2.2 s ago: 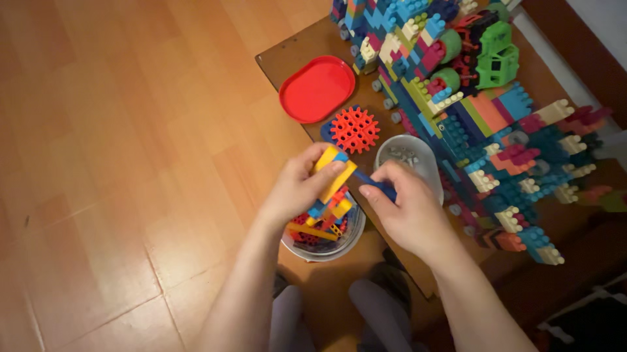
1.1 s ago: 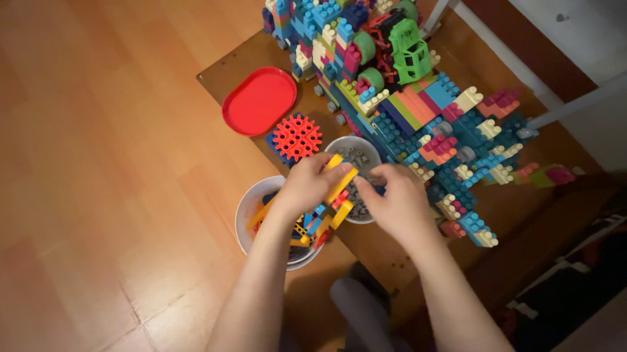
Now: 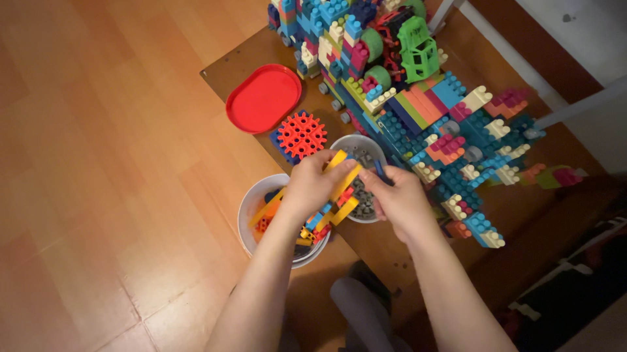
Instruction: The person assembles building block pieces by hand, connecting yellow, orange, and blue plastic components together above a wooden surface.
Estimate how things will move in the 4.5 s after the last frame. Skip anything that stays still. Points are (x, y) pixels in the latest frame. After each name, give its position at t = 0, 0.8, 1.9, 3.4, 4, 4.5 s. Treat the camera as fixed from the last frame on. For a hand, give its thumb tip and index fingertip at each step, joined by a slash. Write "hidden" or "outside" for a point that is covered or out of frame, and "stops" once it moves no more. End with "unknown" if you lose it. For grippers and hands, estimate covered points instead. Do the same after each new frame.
blue toy screwdriver: (382, 173) (378, 176) (374, 192) (322, 190) (304, 199) (318, 194)
yellow beam assembly with red gear: (336, 210) (333, 207) (329, 215) (253, 218) (279, 208) (288, 205)
yellow H-shaped piece with blue ends: (343, 173) (340, 171) (344, 187) (226, 186) (250, 173) (261, 171)
small red gear: (345, 198) (342, 195) (340, 210) (231, 201) (259, 185) (277, 189)
left hand: (354, 162)/(341, 160) (350, 160)/(339, 167) (351, 179)/(362, 165) (220, 163)/(235, 168) (240, 147)/(255, 154) (277, 178)/(274, 157)
right hand: (365, 174)/(364, 184) (362, 176)/(369, 168) (361, 171)/(362, 183) (311, 200)/(316, 192) (295, 205)/(288, 200) (314, 194)/(306, 199)

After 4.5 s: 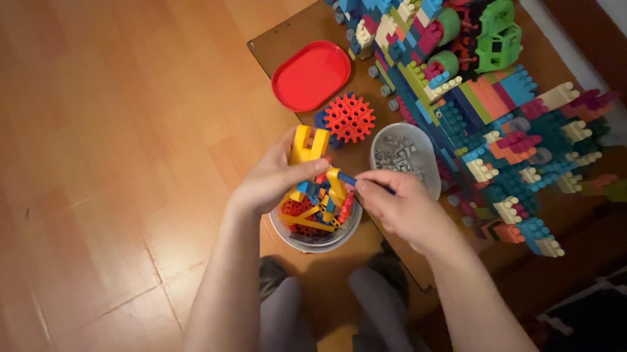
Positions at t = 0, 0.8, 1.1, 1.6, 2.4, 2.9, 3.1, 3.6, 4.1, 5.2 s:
blue toy screwdriver: (364, 186) (376, 186) (380, 184) (367, 189) (359, 193) (364, 180) (370, 191) (371, 193) (360, 171) hidden
yellow beam assembly with red gear: (331, 194) (329, 174) (333, 169) (332, 181) (320, 188) (323, 186) (324, 188) (326, 188) (335, 183) (321, 179)
yellow H-shaped piece with blue ends: (308, 154) (320, 131) (319, 128) (316, 134) (312, 146) (313, 142) (317, 143) (316, 143) (320, 141) (403, 170)
small red gear: (322, 176) (337, 149) (340, 142) (329, 151) (328, 159) (329, 154) (334, 155) (334, 156) (341, 154) (418, 184)
left hand: (325, 165)/(321, 142) (325, 162)/(319, 139) (321, 172)/(318, 147) (332, 165)/(337, 153) (333, 172)/(337, 150) (334, 167)/(337, 149) (338, 168)/(337, 132) (340, 168)/(345, 146) (343, 166)/(347, 171) (396, 202)/(394, 189)
right hand: (361, 186)/(350, 189) (377, 172)/(356, 180) (383, 169)/(358, 176) (370, 173)/(350, 187) (360, 182)/(347, 190) (349, 176)/(348, 160) (373, 167)/(357, 183) (373, 167)/(357, 187) (360, 178)/(366, 172) (410, 195)/(407, 177)

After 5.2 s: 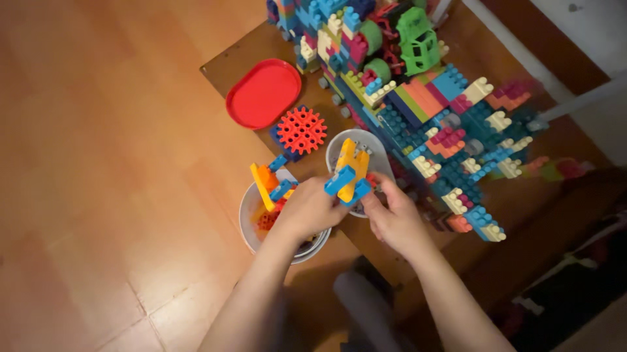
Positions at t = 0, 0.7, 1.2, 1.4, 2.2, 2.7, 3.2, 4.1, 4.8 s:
blue toy screwdriver: hidden hidden hidden hidden (382, 216) (376, 236) (364, 243) (357, 228) (359, 199)
yellow beam assembly with red gear: (278, 191) (333, 218) (329, 222) (330, 219) (343, 196) (334, 226) (326, 236) (322, 228) (303, 215)
small red gear: (371, 182) (365, 185) (361, 187) (367, 185) (354, 173) (355, 182) (335, 181) hidden hidden
left hand: (351, 202)/(348, 190) (326, 178)/(348, 171) (339, 168)/(341, 170) (335, 176)/(335, 171) (355, 199)/(343, 162) (358, 196)/(355, 178) (333, 186)/(330, 179) (334, 205)/(329, 176) (315, 180)/(318, 158)
right hand: (364, 193)/(361, 177) (364, 191)/(361, 187) (363, 192)/(359, 188) (369, 189)/(363, 188) (373, 175)/(365, 188) (356, 189)/(348, 190) (339, 194)/(333, 206) (350, 180)/(340, 188) (361, 188)/(347, 182)

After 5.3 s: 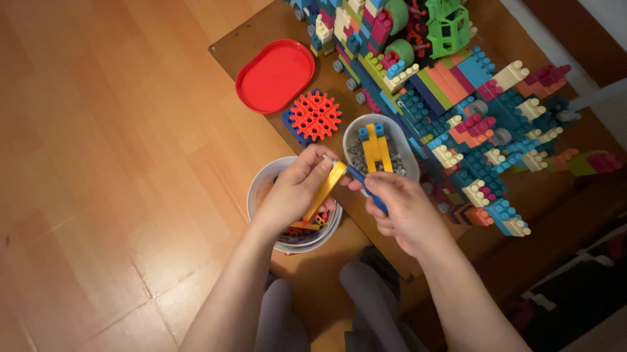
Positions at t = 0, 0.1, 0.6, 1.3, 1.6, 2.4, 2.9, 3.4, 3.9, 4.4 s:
blue toy screwdriver: (369, 191) (371, 192) (376, 196) (377, 198) (378, 200) (377, 200) (375, 198) (349, 197) (342, 198) (365, 200)
yellow beam assembly with red gear: (315, 203) (317, 204) (319, 205) (324, 208) (329, 210) (329, 204) (329, 201) (323, 200) (318, 202) (317, 199)
left hand: (328, 161)/(335, 163) (328, 162)/(336, 163) (328, 164)/(337, 167) (335, 171)/(341, 174) (336, 179)/(335, 184) (335, 182)/(333, 186) (335, 178)/(331, 177) (317, 195)/(314, 193) (312, 190)/(314, 205) (308, 195)/(308, 186)
right hand: (370, 180)/(355, 189) (372, 182)/(355, 190) (375, 185)/(356, 192) (376, 187)/(365, 198) (377, 188)/(367, 202) (368, 199)/(367, 186) (375, 180)/(366, 200) (359, 198)/(363, 216) (346, 208)/(356, 198) (357, 190)/(360, 212)

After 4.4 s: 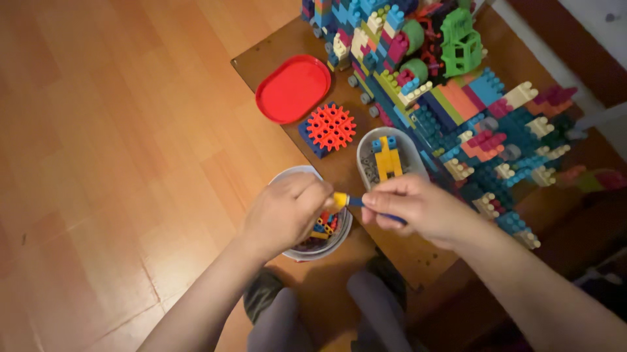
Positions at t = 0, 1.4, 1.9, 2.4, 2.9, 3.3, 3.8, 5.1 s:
blue toy screwdriver: (377, 210) (384, 201) (410, 185) (427, 191) (428, 200) (429, 199) (368, 194) (400, 198)
yellow beam assembly with red gear: (332, 207) (338, 208) (367, 210) (370, 210) (375, 210) (352, 224) (346, 183) (342, 213)
left hand: (324, 203)/(324, 194) (337, 175)/(351, 196) (400, 155)/(402, 183) (408, 164)/(404, 184) (406, 176)/(397, 191) (400, 169)/(397, 188) (325, 123)/(346, 139) (328, 184)/(350, 179)
right hand: (370, 200)/(372, 222) (372, 201)/(372, 194) (413, 192)/(405, 197) (410, 184)/(410, 182) (416, 193)/(420, 189) (414, 196)/(411, 199) (336, 202)/(344, 182) (401, 212)/(387, 195)

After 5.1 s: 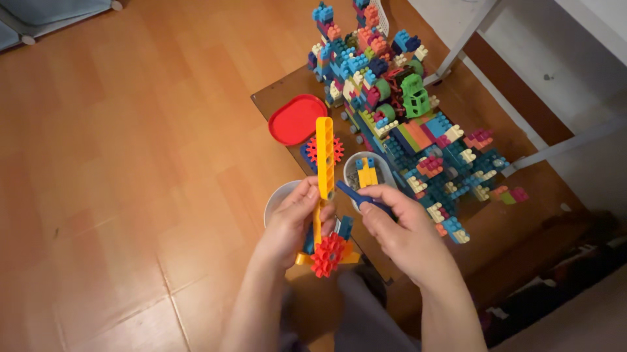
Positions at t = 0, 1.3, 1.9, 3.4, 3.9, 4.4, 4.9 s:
blue toy screwdriver: (364, 201) (377, 194) (375, 196) (380, 202) (365, 207) (411, 191) (390, 192)
yellow beam assembly with red gear: (323, 210) (342, 207) (327, 201) (337, 207) (279, 222) (324, 191) (315, 221)
left hand: (314, 188)/(331, 187) (356, 212)/(343, 197) (328, 196)/(338, 178) (328, 196)/(332, 204) (346, 216)/(338, 213) (323, 194)/(321, 182) (305, 192)/(306, 193)
right hand: (364, 210)/(356, 200) (352, 193)/(352, 187) (354, 195)/(350, 187) (361, 202)/(371, 201) (347, 217)/(355, 210) (396, 189)/(405, 190) (372, 194)/(373, 195)

